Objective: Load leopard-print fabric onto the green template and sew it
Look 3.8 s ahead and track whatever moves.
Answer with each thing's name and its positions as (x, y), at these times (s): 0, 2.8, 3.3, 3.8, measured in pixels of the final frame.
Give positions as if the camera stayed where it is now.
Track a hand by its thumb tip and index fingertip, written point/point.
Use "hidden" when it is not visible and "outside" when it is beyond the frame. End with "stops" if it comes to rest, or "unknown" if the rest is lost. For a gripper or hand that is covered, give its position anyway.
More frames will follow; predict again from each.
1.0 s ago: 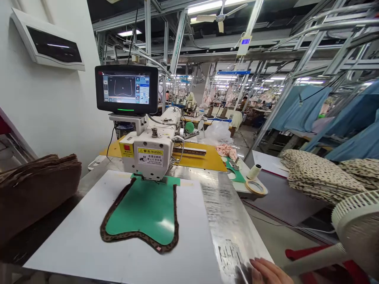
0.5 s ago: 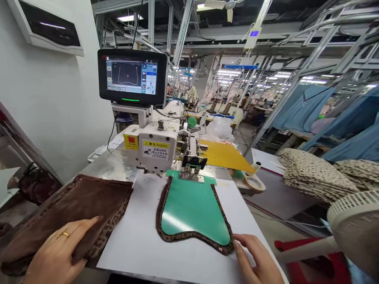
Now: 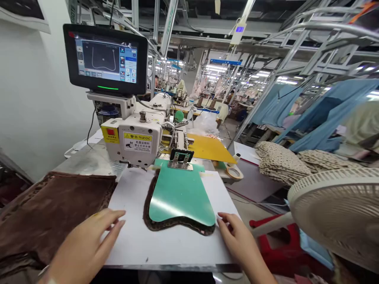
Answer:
leopard-print fabric piece: hidden hidden (165, 256) (175, 257)

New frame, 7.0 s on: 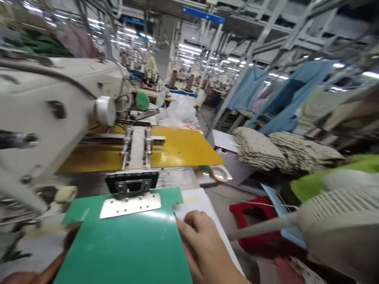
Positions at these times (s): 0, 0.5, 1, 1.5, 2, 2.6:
right hand: (182, 240)/(170, 221) (184, 237)/(174, 214) (181, 237)/(172, 222) outside outside outside

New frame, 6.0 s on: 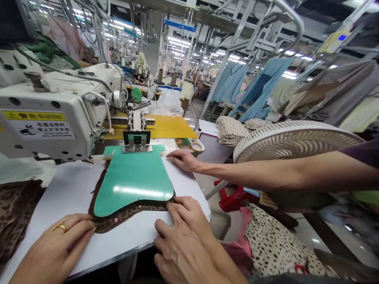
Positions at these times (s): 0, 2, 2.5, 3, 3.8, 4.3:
leopard-print fabric piece: (135, 209) (169, 186) (168, 181) (169, 179) (108, 167) (137, 212)

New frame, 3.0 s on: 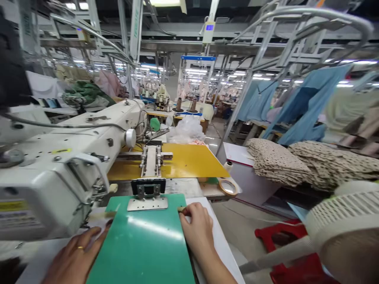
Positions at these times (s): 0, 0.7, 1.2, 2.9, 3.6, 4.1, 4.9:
leopard-print fabric piece: (193, 267) (107, 232) outside outside outside outside outside
left hand: (95, 256)/(113, 231) (99, 245)/(111, 225) (102, 244)/(110, 226) unknown
right hand: (185, 214)/(185, 217) (181, 213)/(186, 219) (182, 215)/(186, 220) outside unknown

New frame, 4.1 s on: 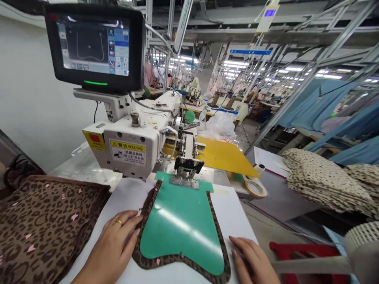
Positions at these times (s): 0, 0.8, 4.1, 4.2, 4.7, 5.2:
leopard-print fabric piece: (47, 225) (47, 225) (47, 225) (57, 221) (56, 221) (62, 222)
leopard-print fabric piece: (179, 260) (184, 260) (139, 203) stops
left hand: (135, 226)/(142, 216) outside/(153, 248) outside outside outside outside/(31, 265)
right hand: (236, 250)/(231, 237) outside/(219, 270) unknown

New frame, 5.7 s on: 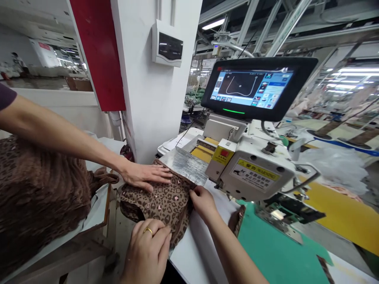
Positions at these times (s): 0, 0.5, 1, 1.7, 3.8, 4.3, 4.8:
leopard-print fabric piece: (161, 204) (166, 205) (160, 204) (206, 200) stops
leopard-print fabric piece: (237, 221) (237, 221) (237, 221) (237, 221) outside outside outside
left hand: (163, 232)/(171, 230) (173, 241)/(180, 233) (160, 244)/(166, 220) (157, 212)/(150, 192) unknown
right hand: (192, 190)/(192, 195) (193, 191)/(191, 193) (173, 200)/(177, 186) (156, 187)/(156, 175) outside outside outside

